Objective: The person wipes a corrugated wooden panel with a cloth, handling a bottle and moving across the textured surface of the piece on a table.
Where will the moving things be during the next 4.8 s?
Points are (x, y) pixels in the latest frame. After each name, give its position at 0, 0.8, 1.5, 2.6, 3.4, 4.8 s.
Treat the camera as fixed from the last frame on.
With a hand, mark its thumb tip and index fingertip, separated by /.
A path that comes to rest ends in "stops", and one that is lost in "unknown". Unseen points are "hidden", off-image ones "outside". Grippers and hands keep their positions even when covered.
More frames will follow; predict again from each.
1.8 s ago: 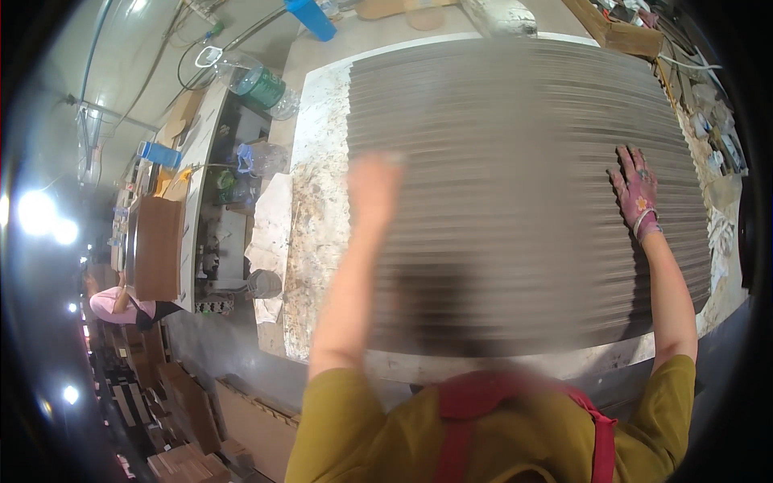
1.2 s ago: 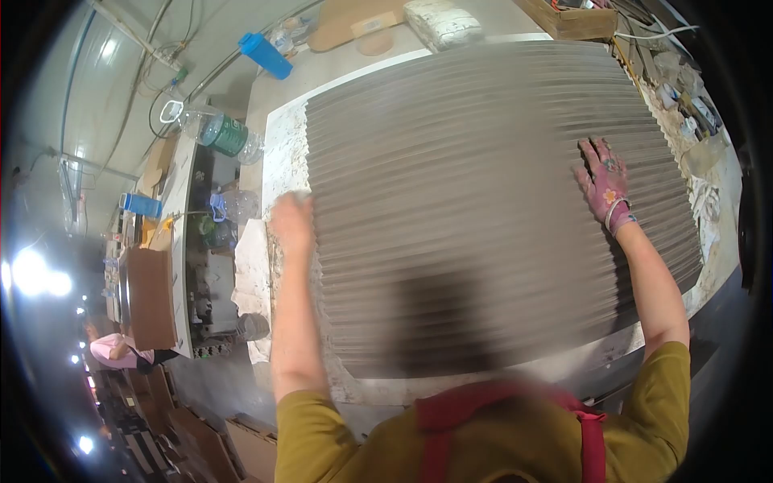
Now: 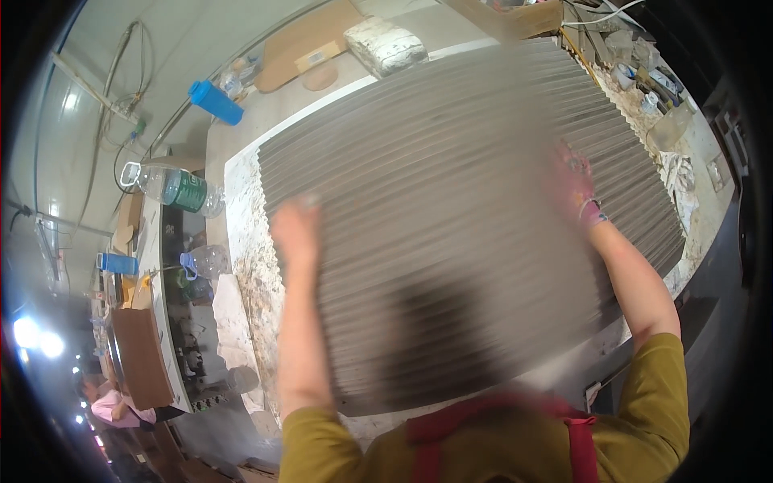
small white cloth: (310, 200) (288, 213) (358, 156) (380, 138) (260, 160) (244, 166)
left hand: (314, 206)/(303, 205) (288, 220)/(277, 217) (357, 172)/(342, 162) (382, 154)/(366, 143) (265, 160)/(252, 161) (250, 167)/(243, 172)

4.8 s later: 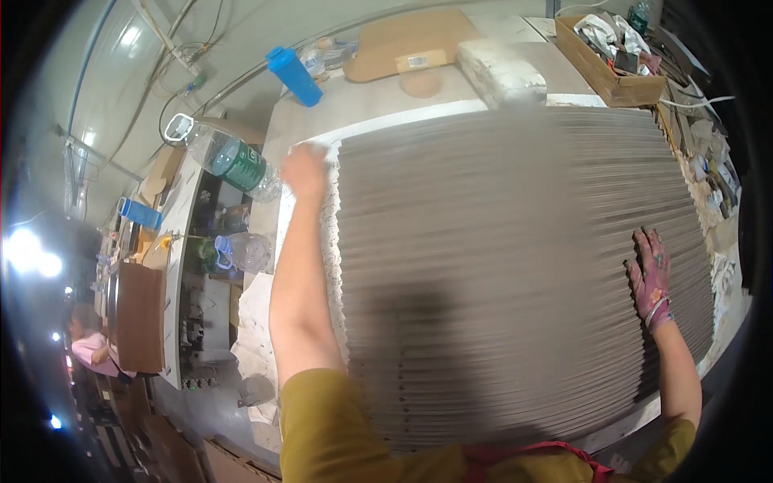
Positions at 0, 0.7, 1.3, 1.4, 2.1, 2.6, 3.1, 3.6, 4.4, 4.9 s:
small white cloth: (326, 152) (362, 134) (378, 132) (379, 132) (394, 130) (319, 154) (326, 143) (349, 173) (524, 182) (436, 191)
left hand: (334, 156)/(322, 158) (364, 144)/(354, 134) (418, 123)/(405, 116) (457, 119)/(443, 108) (393, 142)/(379, 135) (324, 156)/(308, 153) (327, 141)/(315, 142) (354, 180)/(342, 174) (526, 196)/(513, 180) (442, 202)/(425, 198)
right hand: (634, 264)/(641, 235) (634, 268)/(641, 236) (635, 268)/(643, 237) (636, 269)/(643, 237) (635, 269)/(643, 238) (637, 269)/(644, 237) (636, 268)/(645, 239) (631, 268)/(641, 238) (625, 268)/(634, 238) (664, 270)/(671, 240)

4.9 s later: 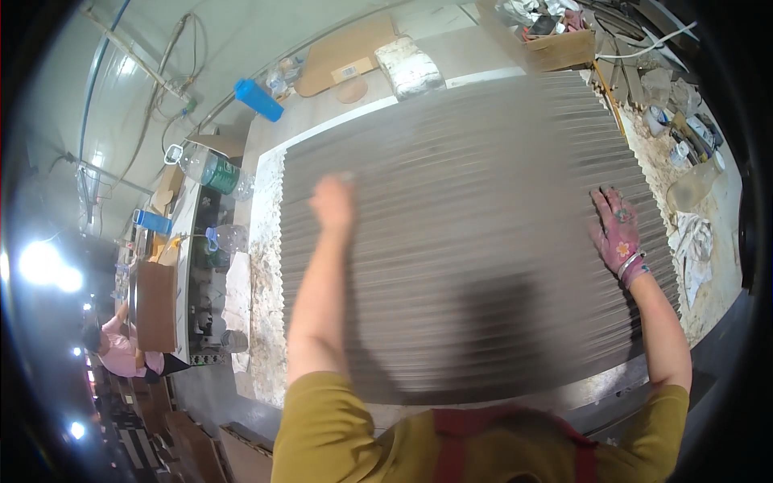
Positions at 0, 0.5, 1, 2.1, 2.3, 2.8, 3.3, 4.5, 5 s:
small white cloth: (347, 178) (340, 184) (404, 153) (403, 128) (367, 125) (465, 150) (412, 111) (450, 107) (439, 122)
left hand: (352, 186)/(339, 184) (345, 192)/(335, 189) (406, 162)/(397, 154) (399, 139)/(392, 127) (369, 133)/(363, 126) (452, 159)/(454, 146) (415, 119)/(409, 110) (448, 117)/(445, 107) (435, 131)/(426, 123)

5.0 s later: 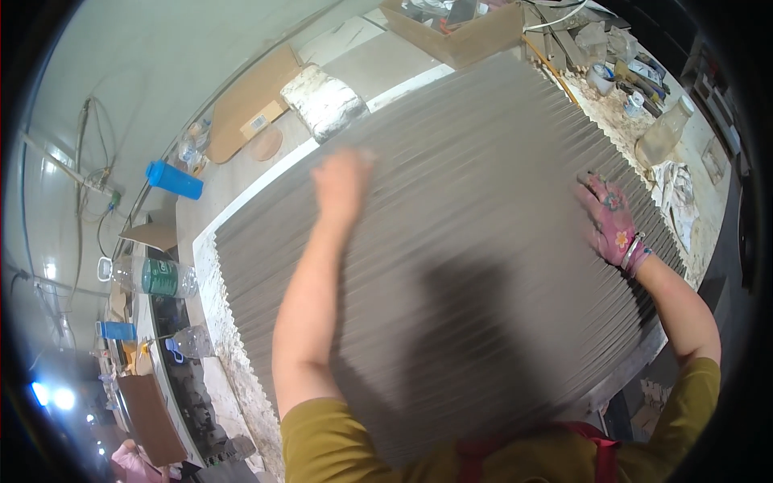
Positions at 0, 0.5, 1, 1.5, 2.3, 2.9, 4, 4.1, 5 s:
small white cloth: (368, 157) (306, 180) (441, 183) (454, 171) (378, 133) (437, 175) (342, 138) (312, 149) (419, 440)
left hand: (366, 169)/(353, 163) (311, 186)/(300, 184) (433, 196)/(423, 188) (445, 184)/(441, 167) (382, 144)/(371, 135) (431, 188)/(427, 171) (347, 143)/(331, 139) (319, 154)/(304, 153) (439, 457)/(413, 429)
right hand: (580, 229)/(577, 189) (579, 225)/(575, 187) (576, 225)/(574, 189) (574, 227)/(572, 188) (571, 228)/(568, 190) (576, 229)/(572, 191) (580, 226)/(576, 186) (581, 226)/(576, 186) (563, 260)/(545, 226)

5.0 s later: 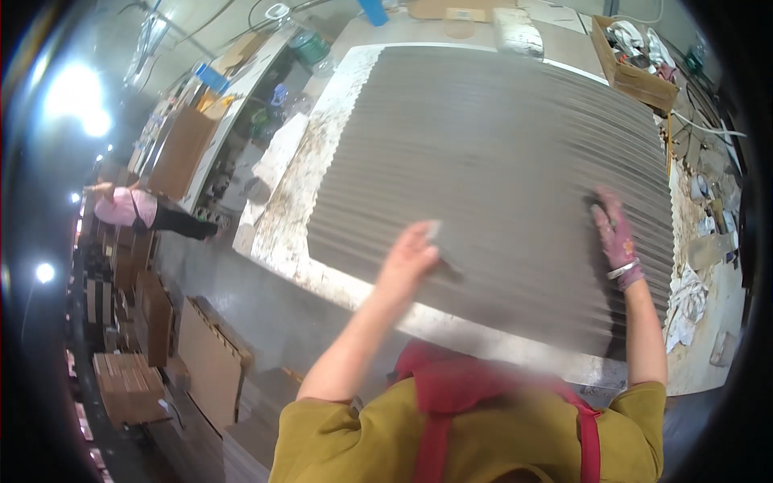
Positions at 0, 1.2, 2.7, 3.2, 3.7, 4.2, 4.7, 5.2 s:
small white cloth: (432, 229) (595, 126) (540, 138) hidden hidden hidden hidden hidden
left hand: (435, 251)/(433, 224) (281, 246)/(280, 245) (299, 227)/(299, 224) (297, 232)/(298, 229) (287, 245)/(289, 242) (301, 236)/(302, 234) (308, 227)/(309, 226) (296, 238)/(298, 236)
right hand: (596, 213)/(598, 190) (593, 132)/(596, 130) (551, 129)/(547, 134) (667, 156)/(665, 153) (596, 117)/(595, 113) (619, 115)/(621, 117) (669, 139)/(671, 139) (542, 87)/(548, 85)

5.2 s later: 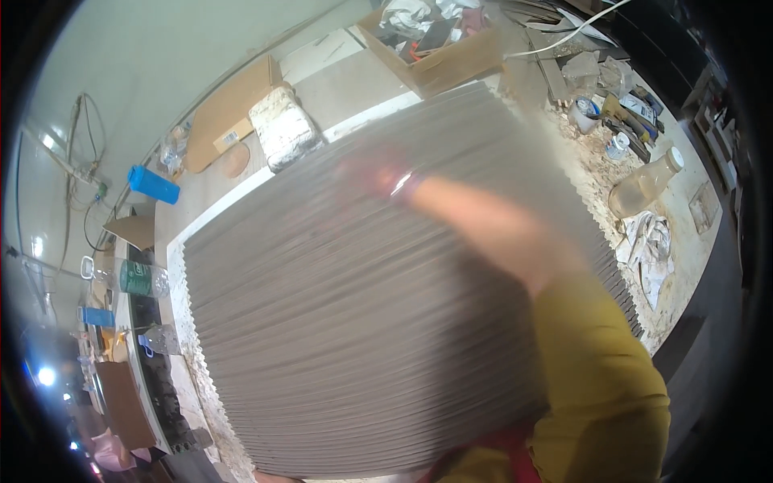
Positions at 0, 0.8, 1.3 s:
left hand: (255, 456)/(256, 448) (260, 471)/(263, 461) (262, 474)/(265, 464)
right hand: (345, 172)/(352, 157) (382, 108)/(391, 106) (348, 129)/(352, 125)

